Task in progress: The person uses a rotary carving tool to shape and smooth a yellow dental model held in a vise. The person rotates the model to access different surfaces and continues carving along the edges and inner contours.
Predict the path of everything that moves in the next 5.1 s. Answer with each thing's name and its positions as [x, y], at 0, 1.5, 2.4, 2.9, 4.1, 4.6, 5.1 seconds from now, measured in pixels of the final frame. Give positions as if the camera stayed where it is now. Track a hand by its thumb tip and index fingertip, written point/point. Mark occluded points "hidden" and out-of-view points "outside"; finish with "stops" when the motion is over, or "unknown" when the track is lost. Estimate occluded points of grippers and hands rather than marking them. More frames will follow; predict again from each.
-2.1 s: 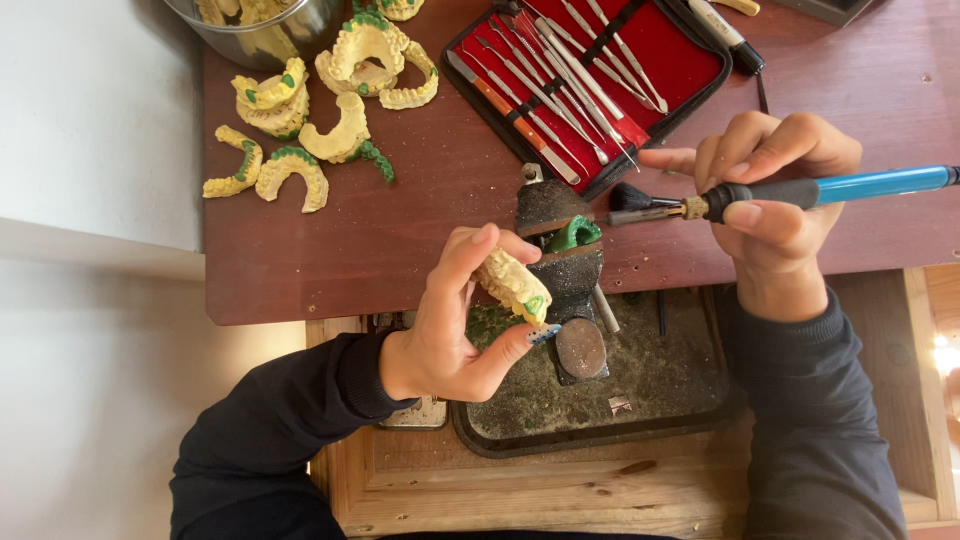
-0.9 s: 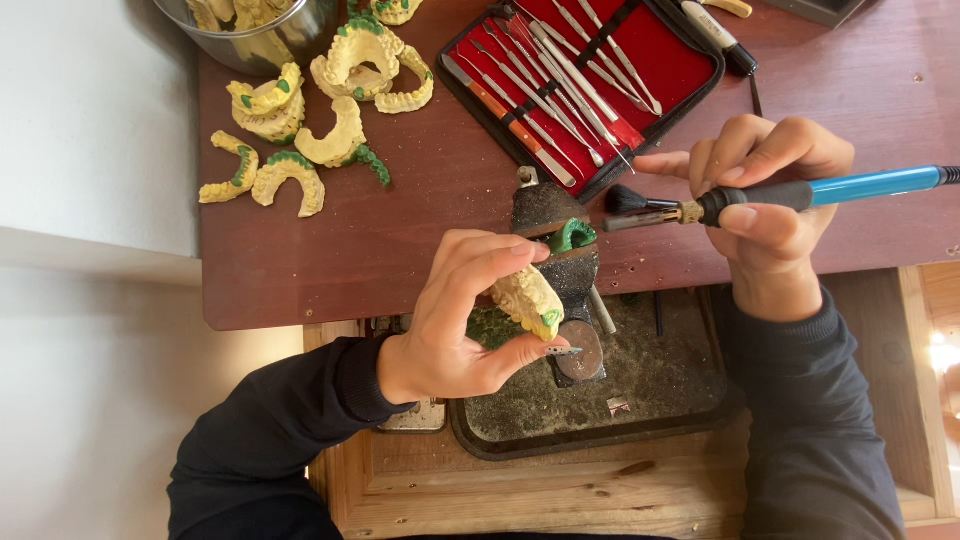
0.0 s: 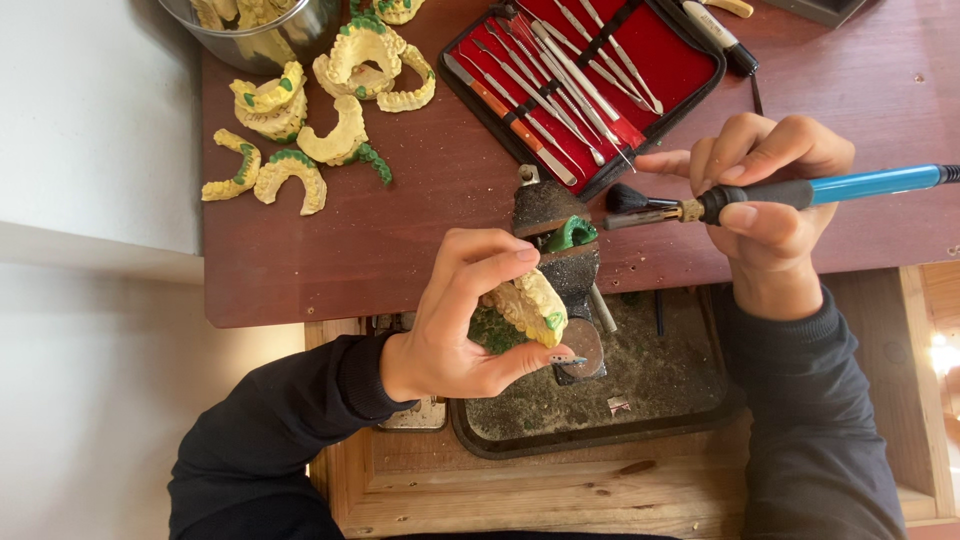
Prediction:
blue-handled electric carving tool: [778, 195] [750, 284] [750, 283] [771, 272] [775, 195] [778, 194] [785, 207]
left hand: [561, 353]/[533, 262] [569, 361]/[526, 263] [569, 361]/[526, 263] [565, 363]/[529, 261] [562, 346]/[515, 289] [562, 341]/[513, 280] [558, 342]/[519, 297]
right hand: [732, 207]/[739, 184] [701, 320]/[711, 289] [702, 316]/[713, 288] [724, 300]/[741, 266] [728, 202]/[736, 182] [731, 201]/[738, 181] [741, 220]/[750, 198]

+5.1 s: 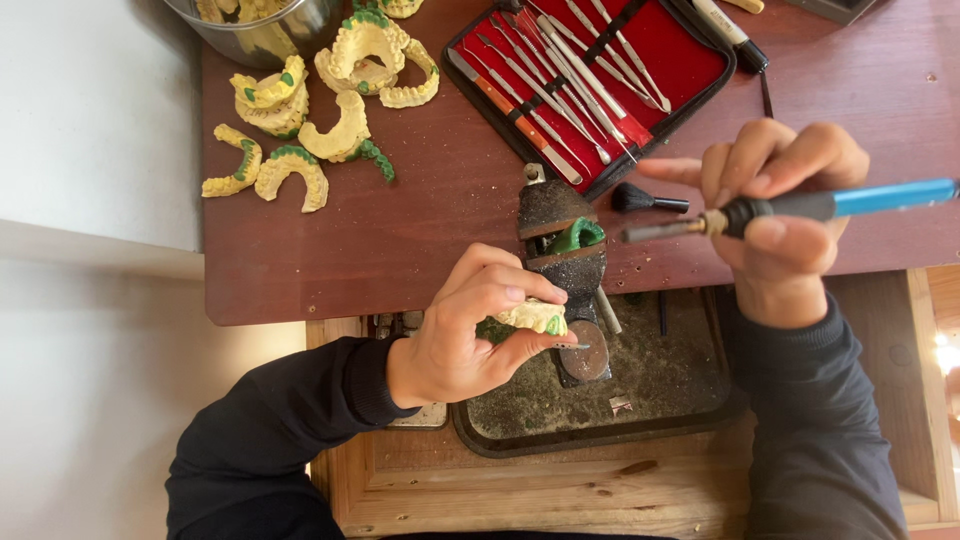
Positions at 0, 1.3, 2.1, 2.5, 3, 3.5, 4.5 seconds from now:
blue-handled electric carving tool: [799, 207] [748, 290] stops
right hand: [753, 220]/[763, 197] [697, 315]/[712, 287] [699, 316]/[716, 287] stops

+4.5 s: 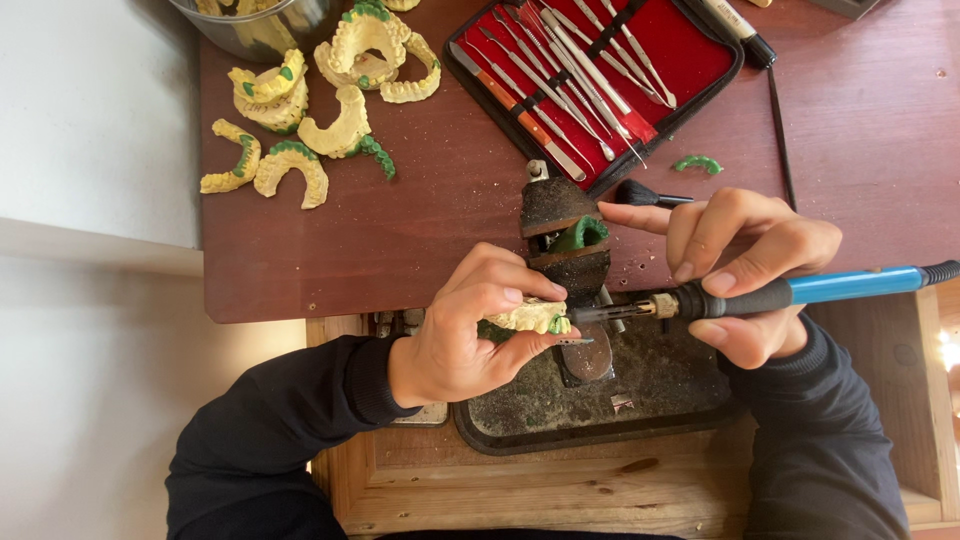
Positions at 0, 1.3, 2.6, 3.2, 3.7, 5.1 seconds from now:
blue-handled electric carving tool: [758, 295] [790, 200] [796, 264] [763, 292] stops
left hand: [563, 336]/[519, 302] [550, 352]/[484, 293] [498, 326]/[502, 290] [508, 332]/[526, 298] stops
right hand: [701, 323]/[727, 292] [736, 208]/[752, 188] [748, 293]/[768, 250] [711, 323]/[739, 285] [705, 322]/[734, 289] [705, 317]/[733, 284]

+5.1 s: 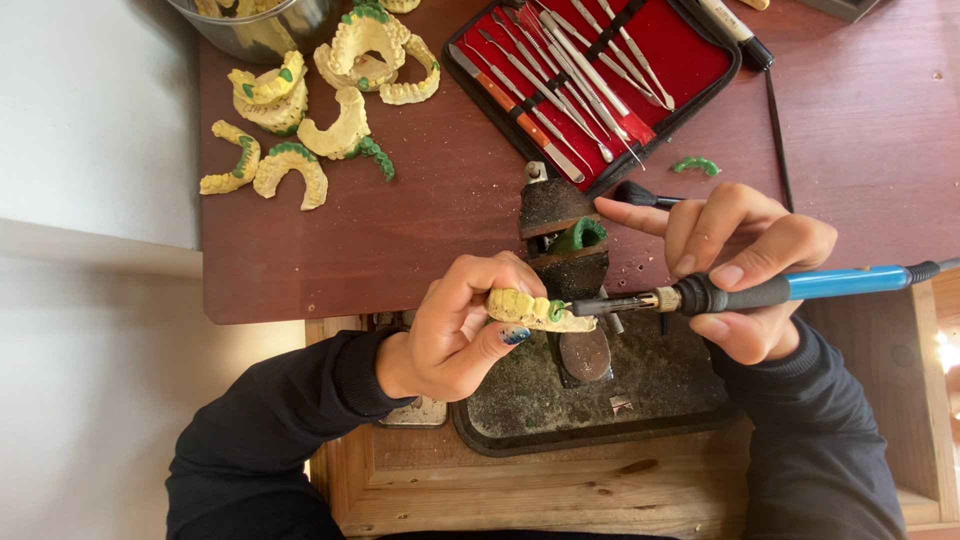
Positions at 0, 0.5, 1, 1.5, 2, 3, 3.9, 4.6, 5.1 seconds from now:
yellow dental model with a green wax tooth: [538, 312] [539, 311] [539, 311] [539, 311] [539, 311] [539, 310] [511, 314] [541, 308] [554, 312]
blue-handled electric carving tool: [756, 291] [754, 291] [755, 289] [754, 288] [755, 287] [758, 286] [820, 155] [792, 189] [791, 191]
left hand: [505, 331]/[525, 294] [507, 331]/[523, 294] [504, 334]/[524, 296] [506, 333]/[523, 296] [506, 330]/[524, 296] [508, 329]/[523, 296] [499, 347]/[507, 281] [557, 349]/[536, 267] [571, 375]/[540, 284]
right hand: [703, 317]/[731, 285] [702, 318]/[737, 286] [704, 315]/[735, 284] [702, 315]/[737, 282] [704, 317]/[738, 284] [705, 315]/[741, 281] [770, 174]/[811, 125] [740, 209]/[755, 171] [736, 214]/[752, 175]

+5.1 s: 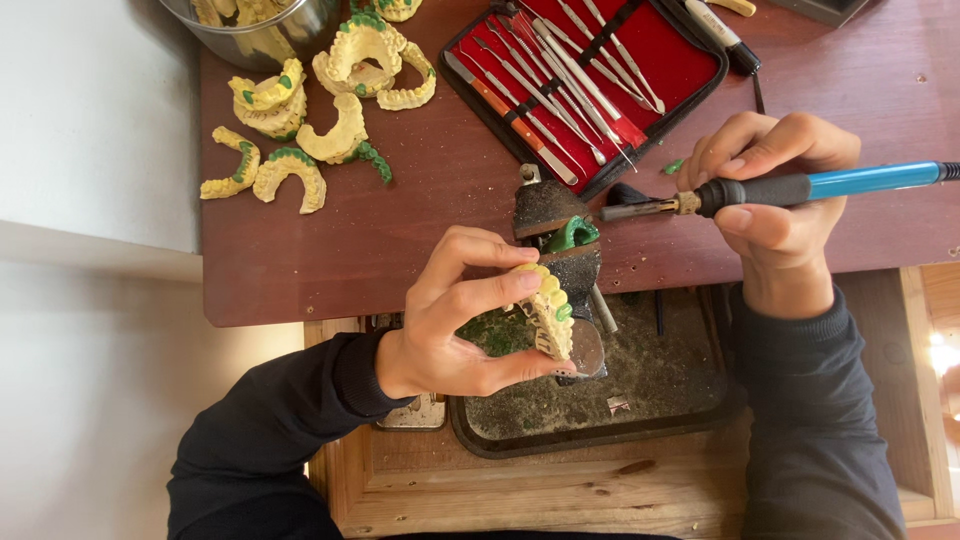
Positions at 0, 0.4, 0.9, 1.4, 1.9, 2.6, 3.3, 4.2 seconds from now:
blue-handled electric carving tool: [777, 191] [777, 192] [778, 192] [776, 192] [767, 270] [753, 277] stops
right hand: [724, 214]/[740, 175] [721, 215]/[740, 178] [723, 214]/[741, 178] [722, 215]/[740, 179] [720, 308]/[730, 264] [704, 313]/[713, 271] [707, 314]/[718, 271] [703, 315]/[718, 280]

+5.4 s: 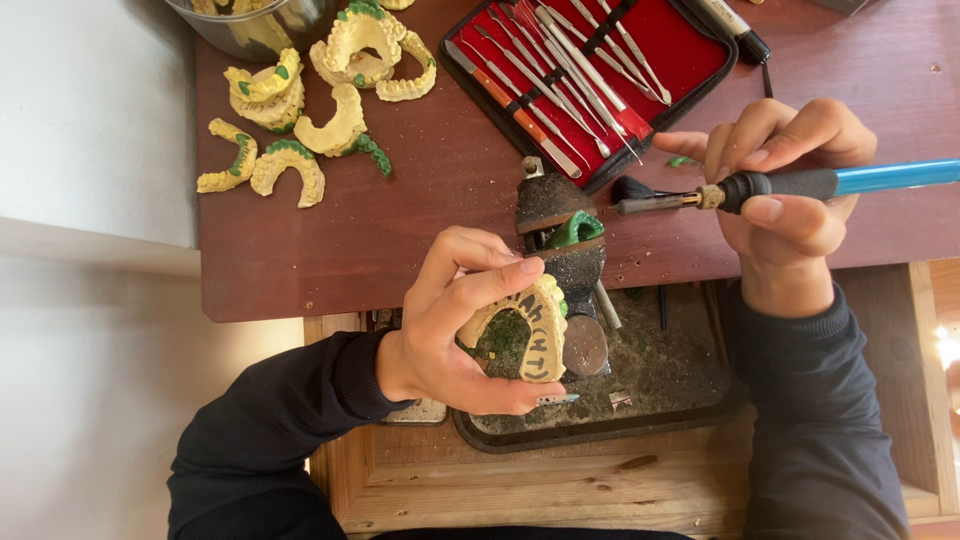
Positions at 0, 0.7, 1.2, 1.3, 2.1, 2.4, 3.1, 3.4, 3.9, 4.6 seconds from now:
blue-handled electric carving tool: [802, 185] [785, 188] [784, 189] [784, 190] [787, 189] [786, 188] [760, 282] [755, 282] stops
left hand: [558, 397]/[531, 268] [560, 400]/[535, 263] [551, 403]/[532, 258] [549, 402]/[530, 257] [568, 366]/[535, 283] [560, 354]/[500, 291] [567, 347]/[508, 302] [569, 346]/[503, 300] [567, 358]/[505, 287] [565, 358]/[505, 283]
right hand: [755, 200]/[763, 172] [731, 204]/[740, 173] [731, 206]/[743, 174] [731, 204]/[743, 176] [733, 203]/[745, 175] [732, 202]/[744, 173] [710, 315]/[721, 273] [699, 313]/[718, 276] [700, 309]/[721, 274] [692, 307]/[718, 279]

